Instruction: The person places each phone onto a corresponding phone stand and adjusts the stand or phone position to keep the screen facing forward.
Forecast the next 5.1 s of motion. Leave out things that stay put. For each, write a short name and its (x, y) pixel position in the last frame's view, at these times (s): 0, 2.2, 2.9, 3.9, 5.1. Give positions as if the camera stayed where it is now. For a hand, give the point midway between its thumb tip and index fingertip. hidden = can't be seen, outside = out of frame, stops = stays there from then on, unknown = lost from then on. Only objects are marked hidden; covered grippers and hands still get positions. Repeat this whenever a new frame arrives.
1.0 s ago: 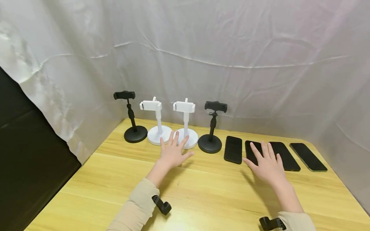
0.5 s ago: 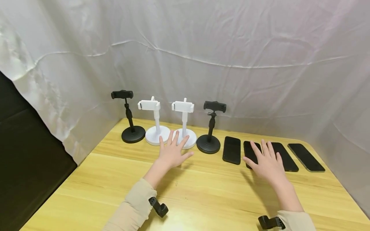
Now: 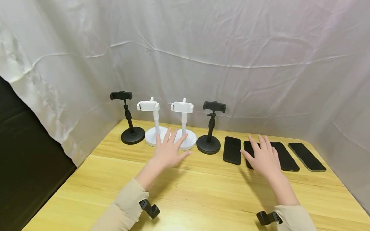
right hand: (246, 143) (229, 133) (226, 134) (228, 139) (228, 138)

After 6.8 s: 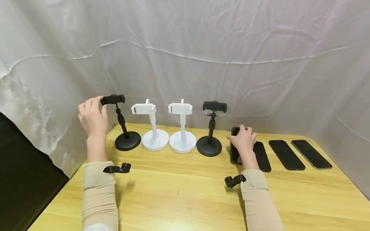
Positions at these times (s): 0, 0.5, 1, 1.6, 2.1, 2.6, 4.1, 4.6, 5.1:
black smartphone: (238, 146) (238, 146) (240, 144) (240, 142) (241, 139) (244, 134) (241, 127) (235, 127) (225, 128)
right hand: (234, 130) (235, 130) (235, 129) (236, 126) (238, 122) (241, 117) (240, 109) (232, 110) (220, 112)

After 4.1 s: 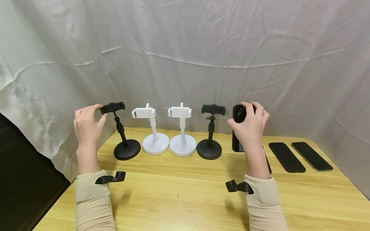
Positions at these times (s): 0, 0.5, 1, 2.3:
black smartphone: (240, 129) (234, 129) (224, 129) (196, 137)
right hand: (238, 112) (231, 112) (218, 114) (187, 127)

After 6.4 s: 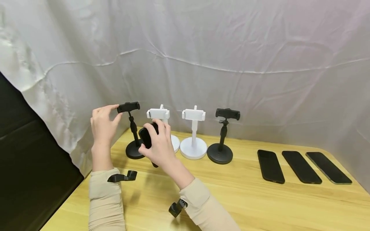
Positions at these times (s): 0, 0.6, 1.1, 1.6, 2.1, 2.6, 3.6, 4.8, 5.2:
black smartphone: (153, 143) (150, 142) (148, 139) (145, 136) (142, 132) (140, 129) (136, 124) (134, 117) (133, 111)
right hand: (145, 137) (143, 134) (141, 132) (138, 129) (136, 125) (134, 123) (129, 117) (127, 107) (126, 101)

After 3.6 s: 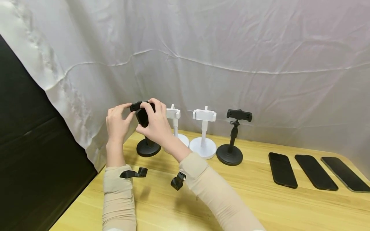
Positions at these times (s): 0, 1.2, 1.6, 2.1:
black smartphone: (148, 123) (146, 116) (145, 110) (142, 108)
right hand: (142, 116) (140, 106) (138, 100) (136, 97)

